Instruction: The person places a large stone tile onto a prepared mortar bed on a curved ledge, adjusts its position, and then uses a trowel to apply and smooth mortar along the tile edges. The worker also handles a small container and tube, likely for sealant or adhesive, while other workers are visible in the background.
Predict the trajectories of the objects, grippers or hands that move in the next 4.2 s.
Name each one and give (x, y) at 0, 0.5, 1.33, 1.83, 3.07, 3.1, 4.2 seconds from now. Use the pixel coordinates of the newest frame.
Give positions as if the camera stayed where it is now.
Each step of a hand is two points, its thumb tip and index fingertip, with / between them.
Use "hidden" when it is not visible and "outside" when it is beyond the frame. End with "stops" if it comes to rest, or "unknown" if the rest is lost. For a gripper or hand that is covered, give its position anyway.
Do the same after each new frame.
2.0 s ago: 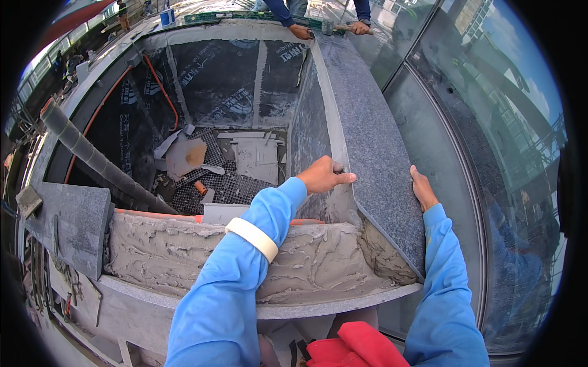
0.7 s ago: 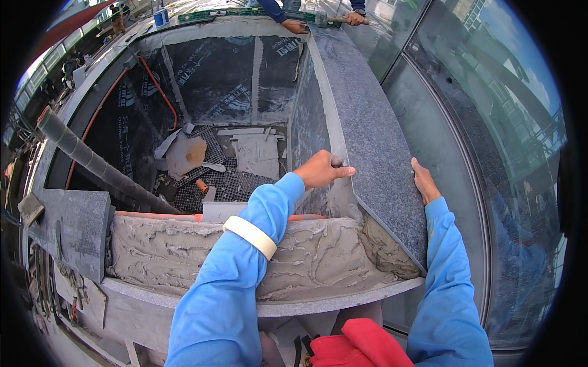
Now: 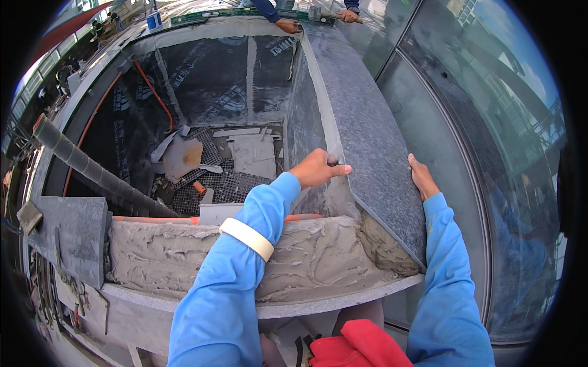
long grey granite slab: (371, 138) (371, 139) (364, 138) (362, 143) (368, 154) (368, 153) (365, 145)
left hand: (351, 170)/(336, 176) (350, 170)/(334, 175) (326, 163)/(327, 163) (330, 164)/(325, 161) (340, 168)/(329, 164) stops
right hand: (411, 154)/(406, 162) (410, 154)/(406, 163) (400, 151)/(389, 152) (403, 153)/(395, 155) (406, 154)/(401, 159) stops

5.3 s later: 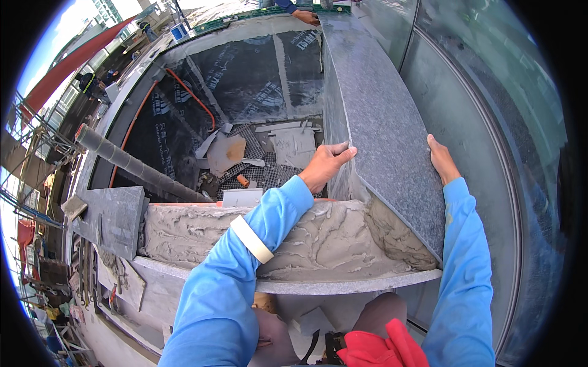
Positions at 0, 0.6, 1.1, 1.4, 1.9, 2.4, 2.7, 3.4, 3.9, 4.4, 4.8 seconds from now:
right hand: (430, 134)/(428, 140) (431, 133)/(427, 139) (431, 135)/(429, 142) (431, 135)/(429, 142) (431, 135)/(429, 142) (431, 135)/(430, 142) (431, 135)/(430, 141) (430, 134)/(428, 143) (431, 135)/(429, 143) (431, 134)/(431, 141) (381, 77)/(381, 53)

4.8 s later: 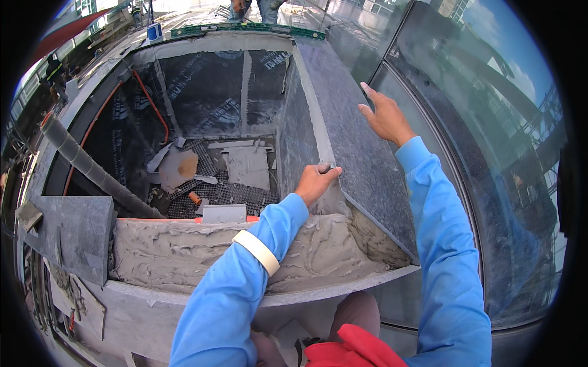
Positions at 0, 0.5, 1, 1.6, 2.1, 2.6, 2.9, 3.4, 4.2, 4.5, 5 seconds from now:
long grey granite slab: (358, 142) (348, 141) (345, 114) (354, 138) (354, 138) (356, 139) (355, 138) stops
right hand: (363, 107)/(365, 86) (295, 11)/(279, 59) (329, 133)/(334, 132) (378, 147)/(375, 139) (375, 155)/(374, 149) (377, 156)/(377, 148) (378, 158)/(380, 152) (363, 171)/(366, 158) (377, 171)/(378, 158) (376, 164)/(377, 153) (332, 123)/(339, 111)

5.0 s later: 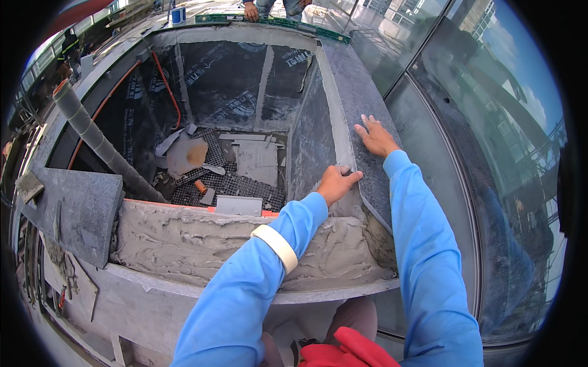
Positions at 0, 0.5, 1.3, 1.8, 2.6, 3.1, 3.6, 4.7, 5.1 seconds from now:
long grey granite slab: (371, 147) (367, 128) (373, 123) (373, 135) (377, 144) (371, 145) (376, 138) (375, 154) (376, 153)
left hand: (359, 174)/(353, 181) (359, 175)/(353, 180) (358, 174)/(354, 177) (363, 173)/(347, 169) (364, 180)/(357, 179) (359, 173)/(354, 179) (359, 172)/(356, 171) (355, 173)/(349, 170) (340, 160)/(336, 164)
right hand: (354, 127)/(362, 116) (351, 107)/(365, 105) (332, 134)/(331, 106) (150, 272)/(117, 230) (196, 66)/(230, 36) (347, 102)/(365, 80) (313, 155)/(309, 124) (414, 212)/(421, 201) (413, 214)/(424, 199)

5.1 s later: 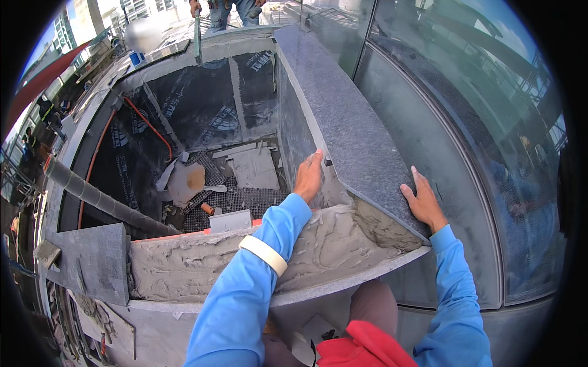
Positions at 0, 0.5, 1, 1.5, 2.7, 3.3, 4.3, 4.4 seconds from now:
long grey granite slab: (351, 133) (353, 137) (353, 137) (353, 137) (363, 149) (346, 148) (360, 148) (360, 148)
left hand: (317, 151)/(317, 155) (274, 131)/(259, 126) (240, 236)/(233, 223) (320, 155)/(303, 144) (326, 147)/(319, 141) (329, 147)/(313, 140) (330, 148)/(318, 141) (330, 149)/(319, 141)
right hand: (405, 185)/(414, 166) (355, 265)/(364, 226) (340, 262)/(346, 229) (416, 212)/(413, 197) (415, 214)/(409, 203) unknown

